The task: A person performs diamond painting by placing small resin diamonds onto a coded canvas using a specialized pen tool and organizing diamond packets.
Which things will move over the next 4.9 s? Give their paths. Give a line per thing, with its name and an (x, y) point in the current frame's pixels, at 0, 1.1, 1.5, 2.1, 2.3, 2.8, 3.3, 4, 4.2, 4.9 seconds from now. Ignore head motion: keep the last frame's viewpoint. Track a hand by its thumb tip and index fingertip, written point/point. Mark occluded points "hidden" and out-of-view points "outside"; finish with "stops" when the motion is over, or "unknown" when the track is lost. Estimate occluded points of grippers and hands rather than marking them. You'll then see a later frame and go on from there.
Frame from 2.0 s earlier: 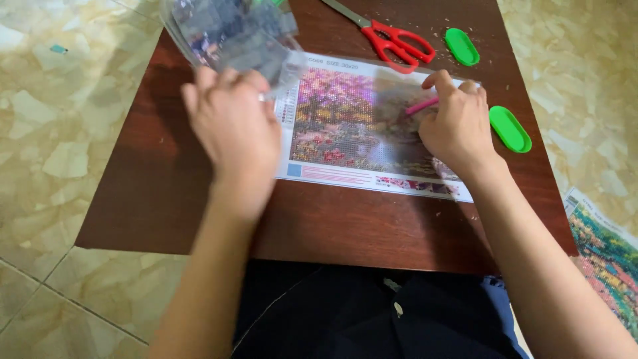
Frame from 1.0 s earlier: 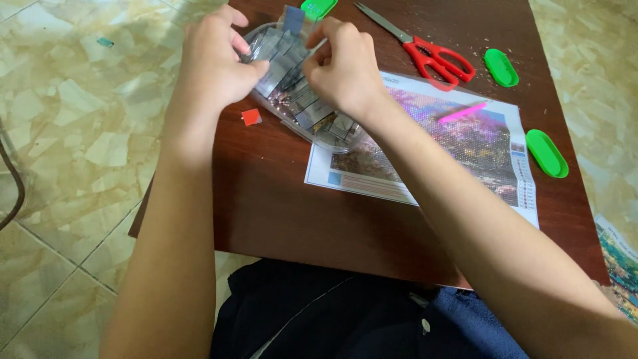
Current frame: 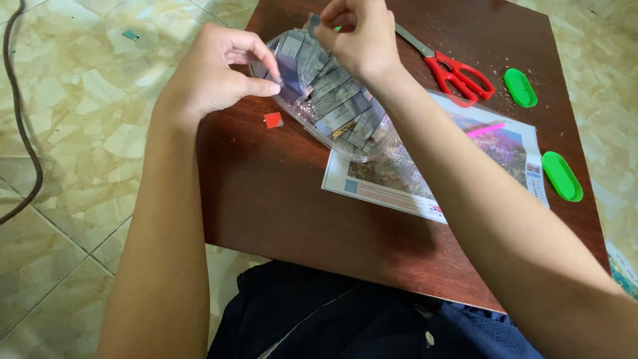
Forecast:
bunch of diamond packets: (291, 68) (284, 67) (286, 75) (283, 81) (284, 82) (282, 83) (274, 75) (282, 80) stops
left hand: (270, 91)/(273, 76) (274, 93)/(266, 20) (268, 86)/(274, 72) (263, 85)/(273, 72) (256, 83)/(270, 77) (250, 83)/(268, 79) (266, 94)/(270, 21) (269, 89)/(285, 69) stops
right hand: (323, 33)/(326, 22) (312, 37)/(307, 17) (335, 42)/(333, 23) (339, 37)/(322, 31) (353, 28)/(356, 30) (351, 16)/(363, 26) (292, 57)/(270, 56) (309, 19)/(308, 24) (333, 15)/(335, 18) (373, 41)/(362, 29)

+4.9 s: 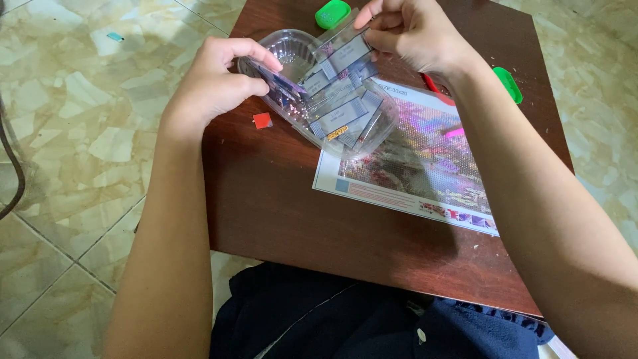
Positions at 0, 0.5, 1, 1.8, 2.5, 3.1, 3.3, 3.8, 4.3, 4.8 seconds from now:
bunch of diamond packets: (278, 80) (278, 72) (276, 69) (276, 70) (277, 71) (278, 69) (280, 69) (279, 71) (282, 63) (286, 65)
left hand: (262, 86)/(278, 66) (276, 85)/(277, 8) (263, 70)/(284, 47) (263, 72)/(286, 47) (263, 73)/(285, 46) (266, 73)/(282, 42) (266, 73)/(281, 43) (269, 75)/(280, 50) (263, 70)/(276, 48) (269, 68)/(274, 48)
right hand: (367, 40)/(355, 27) (308, 44)/(292, 19) (344, 70)/(358, 66) (341, 79)/(353, 65) (314, 34)/(315, 27) (344, 42)/(361, 42) (339, 70)/(355, 56) (316, 35)/(320, 21) (329, 61)/(346, 46) (295, 18)/(298, 17)

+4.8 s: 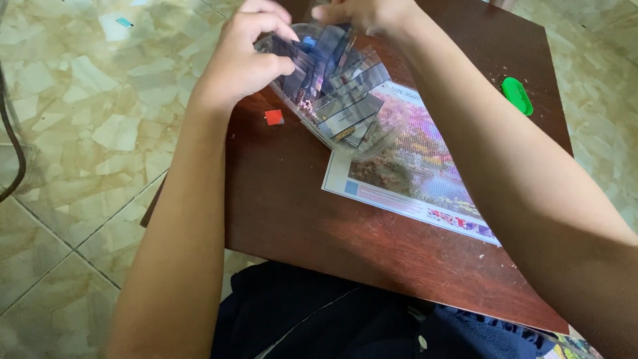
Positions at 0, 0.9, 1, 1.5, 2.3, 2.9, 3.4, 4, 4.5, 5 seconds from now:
bunch of diamond packets: (304, 63) (307, 65) (307, 63) (310, 69) (317, 69) (311, 73) (312, 69) (320, 60) (319, 49) (333, 49)
left hand: (287, 66)/(293, 46) (290, 65)/(299, 39) (287, 63)/(295, 38) (291, 66)/(297, 46) (289, 62)/(290, 15) (291, 59)/(299, 38) (292, 62)/(300, 46) (293, 55)/(303, 39) (297, 35)/(301, 21) (307, 34)/(294, 14)
right hand: (315, 16)/(318, 15) (310, 1)/(325, 23) (366, 13)/(351, 36) (308, 17)/(317, 22) (379, 47)/(384, 44) (353, 15)/(350, 13) (331, 23)/(324, 19) (366, 55)/(369, 51) (400, 22)/(400, 25) (382, 45)/(386, 45)

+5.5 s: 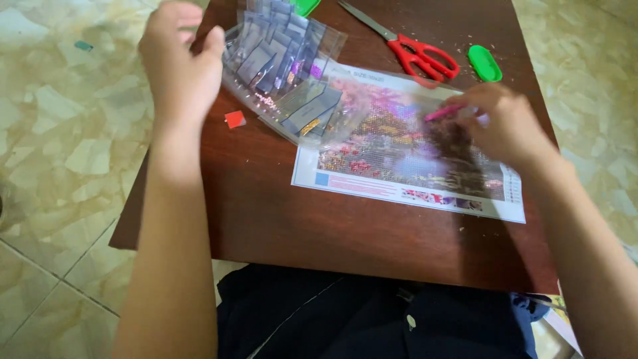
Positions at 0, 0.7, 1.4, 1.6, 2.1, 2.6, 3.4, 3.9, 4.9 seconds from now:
clear plastic container: (291, 87) (291, 87) (285, 77) (281, 61) (277, 52) stops
diamond painting canvas: (409, 142) (409, 142) (411, 139) (415, 143) (435, 181) (433, 180) (421, 185) (420, 178) (419, 178)
pink applicator pen: (446, 111) (471, 133) (458, 144) (463, 151) (493, 180) (498, 180) (392, 20) (279, 31) (278, 37)
left hand: (213, 32)/(199, 14) (310, 157)/(308, 114) (310, 133)/(306, 124) (309, 121)/(304, 106) (337, 139)/(362, 101) (355, 140)/(368, 94) (363, 146)/(374, 132) (343, 152)/(347, 142) (339, 151)/(347, 141)
right hand: (465, 122)/(449, 103) (439, 155)/(462, 132) (427, 161)/(450, 135) (432, 166)/(453, 141) (456, 200)/(471, 160) (451, 199)/(471, 160) (384, 1)/(360, 17) (267, 26)/(271, 45) (268, 34)/(276, 54)

